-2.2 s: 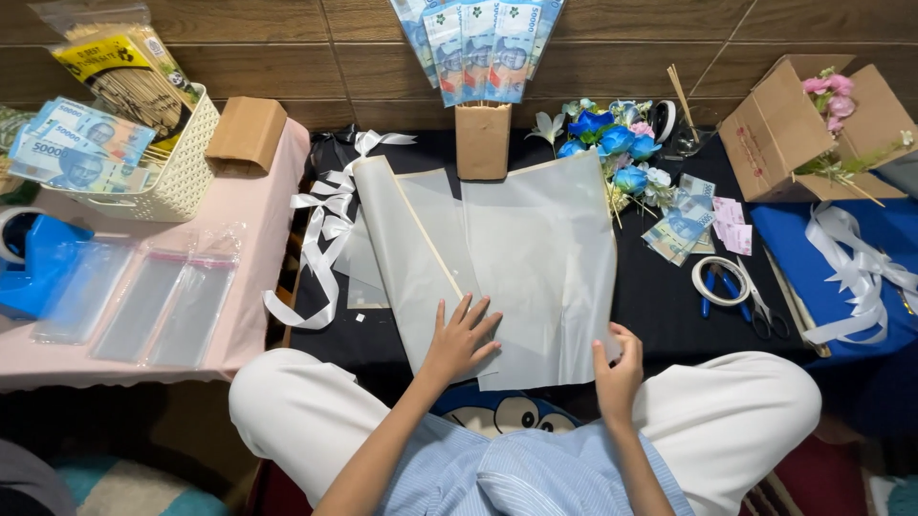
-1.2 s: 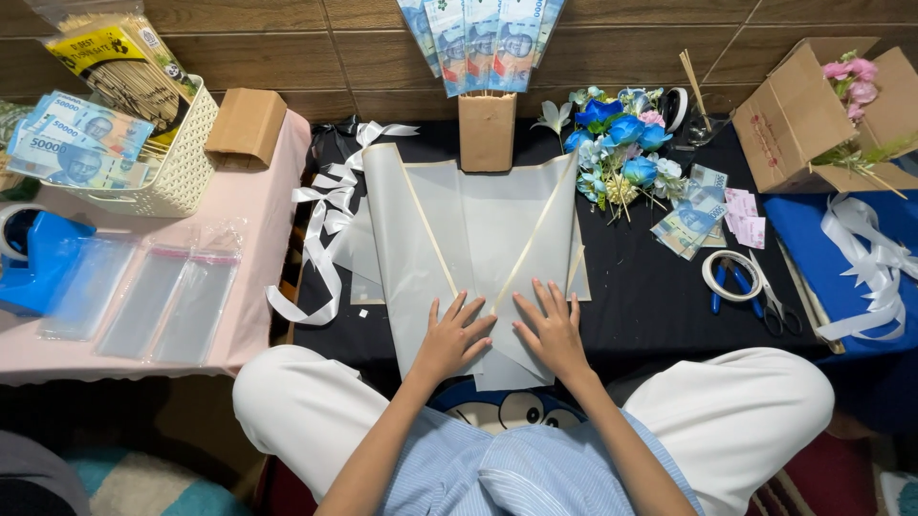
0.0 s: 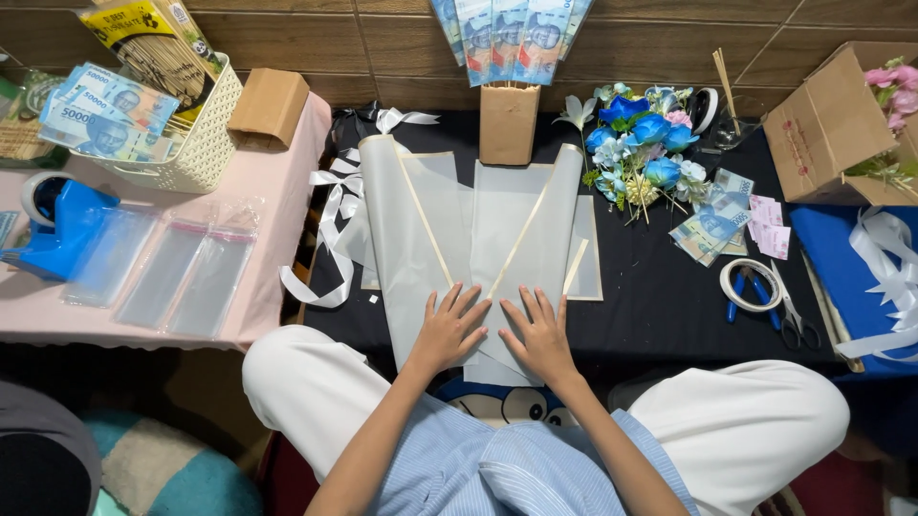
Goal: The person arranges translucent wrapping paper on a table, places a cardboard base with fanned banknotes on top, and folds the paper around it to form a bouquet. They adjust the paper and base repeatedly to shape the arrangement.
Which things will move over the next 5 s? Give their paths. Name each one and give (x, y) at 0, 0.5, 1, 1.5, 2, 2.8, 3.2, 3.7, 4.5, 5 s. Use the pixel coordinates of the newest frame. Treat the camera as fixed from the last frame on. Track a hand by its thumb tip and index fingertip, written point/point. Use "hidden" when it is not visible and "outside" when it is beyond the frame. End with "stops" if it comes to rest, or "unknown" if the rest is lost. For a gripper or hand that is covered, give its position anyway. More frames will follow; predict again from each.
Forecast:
right hand: (498, 330)/(500, 302) (492, 333)/(492, 304) (492, 343)/(491, 313) (491, 343)/(491, 312) (497, 307)/(502, 278) stops

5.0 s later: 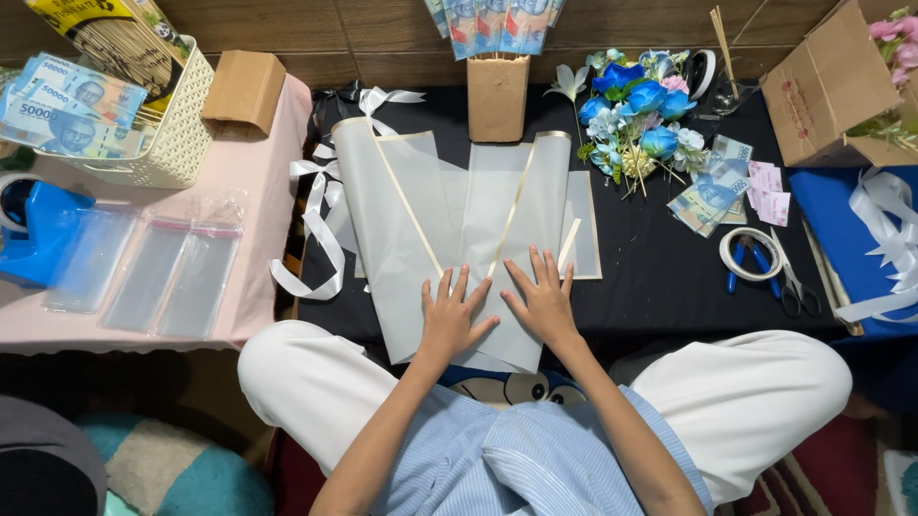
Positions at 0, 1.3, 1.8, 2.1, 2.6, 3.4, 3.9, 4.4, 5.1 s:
left hand: (500, 318)/(490, 279) (501, 317)/(492, 279) (484, 303)/(491, 280) stops
right hand: (501, 292)/(504, 261) (502, 291)/(505, 262) (502, 292)/(506, 262) (502, 291)/(505, 262) (600, 227)/(604, 203) (716, 110)/(719, 116) (715, 122)/(721, 135) (712, 127)/(711, 129) (732, 134)/(732, 134)

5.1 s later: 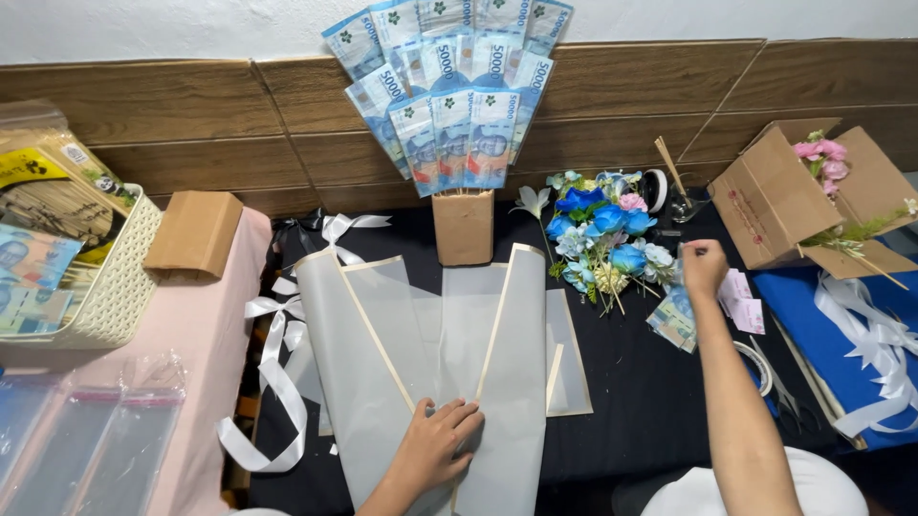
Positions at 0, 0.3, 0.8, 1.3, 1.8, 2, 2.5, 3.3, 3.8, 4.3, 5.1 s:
folded translucent gold-edged wrapping sheet: (373, 373) (377, 380) (374, 379) (371, 384) (369, 389) (369, 390) (369, 395) (379, 412) (440, 443) (446, 422) (439, 415)
folded translucent gold-edged wrapping sheet: (498, 370) (501, 378) (499, 369) (497, 368) (497, 367) (499, 369) (498, 372) (499, 382) (533, 409) (533, 386) (572, 387)
left hand: (464, 452)/(477, 419) (467, 453)/(476, 424) (468, 456)/(475, 424) (467, 461)/(473, 429) (466, 463)/(475, 430) (466, 465)/(476, 429) (466, 466)/(478, 425) (379, 473)/(329, 441) (445, 513)/(426, 468) (451, 497)/(428, 449) (427, 485)/(408, 443)
right hand: (689, 245)/(688, 245) (599, 314)/(598, 309) (481, 407)/(465, 364) (478, 412)/(462, 367) (478, 413)/(473, 361) (470, 411)/(471, 362) (484, 414)/(470, 365) (528, 458)/(542, 453) (566, 479)/(561, 451) (567, 463)/(566, 429) (626, 455)/(625, 418)

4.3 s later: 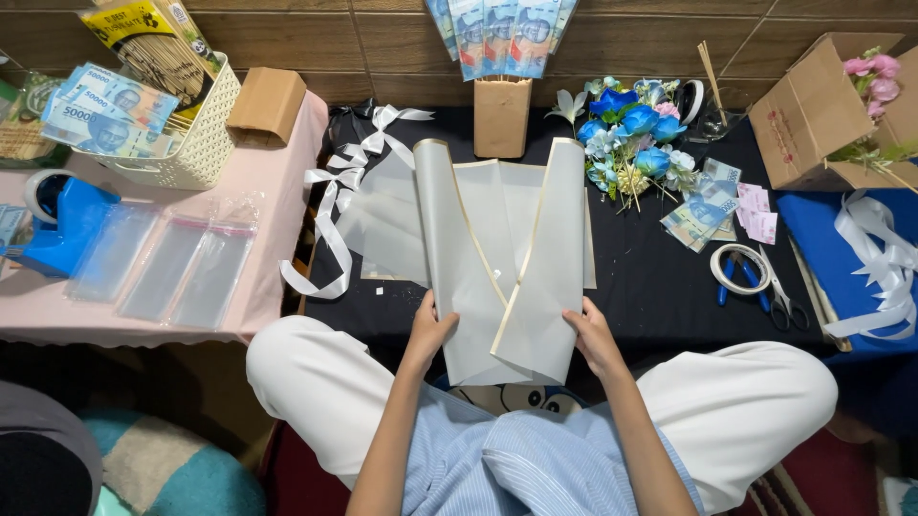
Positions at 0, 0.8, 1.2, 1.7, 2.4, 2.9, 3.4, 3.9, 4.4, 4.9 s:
folded translucent gold-edged wrapping sheet: (462, 261) (457, 263) (444, 262) (446, 259) (447, 255) (448, 255) (445, 257) (444, 257) (446, 251) (448, 247)
folded translucent gold-edged wrapping sheet: (542, 262) (577, 262) (529, 271) (518, 274) (520, 266) stops
cardboard base with fanned banknotes: (502, 80) (502, 80) (502, 80) (502, 80) (502, 80) (502, 80) (502, 80) (502, 80) (506, 69) (522, 40)
left hand: (460, 315)/(445, 285) (441, 313)/(428, 285) (453, 315)/(436, 288) (465, 315)/(442, 290) (464, 315)/(424, 278) (458, 314)/(433, 280) (461, 314)/(437, 287) (453, 311)/(420, 283) unknown
right hand: (561, 309)/(565, 291) (613, 301)/(617, 276) (547, 318)/(554, 299) (536, 322)/(572, 283) (510, 312)/(514, 288) (510, 310)/(514, 286) (509, 310)/(512, 286) (542, 227)/(555, 203) (520, 113)/(540, 89) (515, 97)/(525, 75)

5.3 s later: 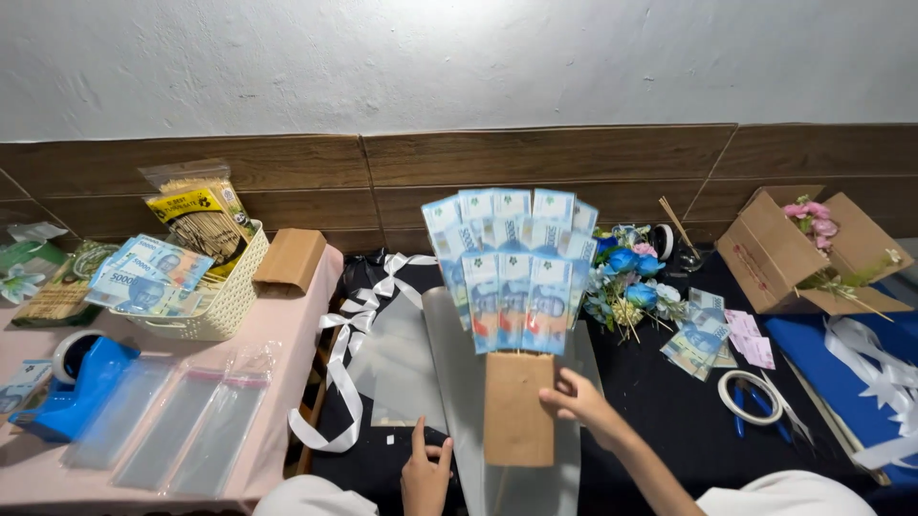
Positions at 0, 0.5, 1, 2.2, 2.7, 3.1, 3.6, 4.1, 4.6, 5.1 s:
folded translucent gold-edged wrapping sheet: (456, 380) (459, 429) (459, 431) (453, 371) stops
folded translucent gold-edged wrapping sheet: (571, 361) (571, 361) (571, 361) (549, 368) (547, 377) (548, 373) (550, 373) (551, 381) (547, 375) (545, 370)
cardboard base with fanned banknotes: (518, 333) (515, 434) (518, 432) (501, 366) stops
left hand: (447, 441)/(420, 418) (463, 459)/(435, 431) (490, 509)/(443, 472) (491, 424)/(449, 394) (482, 420)/(455, 397) (493, 426)/(465, 404) (494, 427)/(474, 409) (495, 425)/(470, 411) (488, 420)/(469, 409) (490, 420)/(465, 403)
right hand: (539, 389)/(534, 374) (536, 480)/(532, 481) (595, 499)/outside (541, 427)/(547, 428) (543, 431)/(564, 413) (537, 428)/(553, 411) (535, 434)/(535, 412) (524, 448)/(538, 420) (526, 444)/(538, 416) (546, 428)/(555, 403)

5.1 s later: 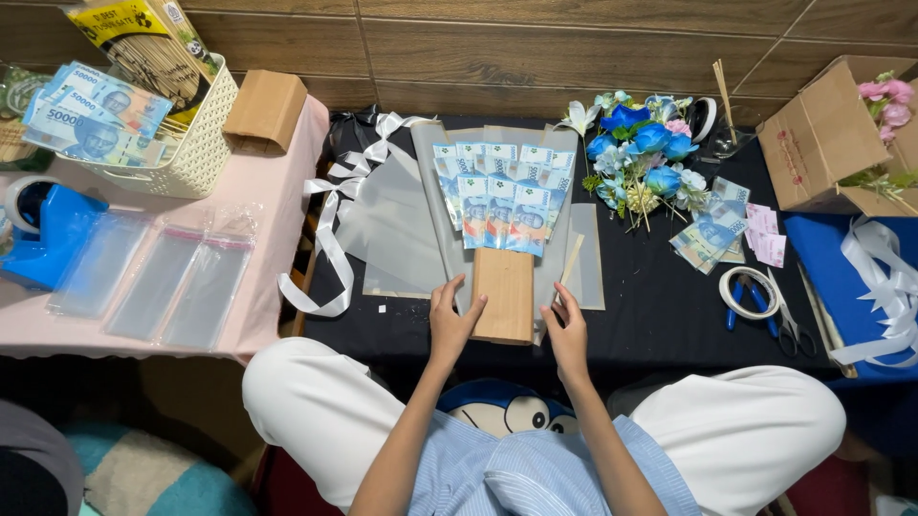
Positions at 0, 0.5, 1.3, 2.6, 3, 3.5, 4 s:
right hand: (543, 305)/(555, 282) (550, 304)/(549, 288) (551, 295)/(563, 272) (539, 313)/(534, 289) stops

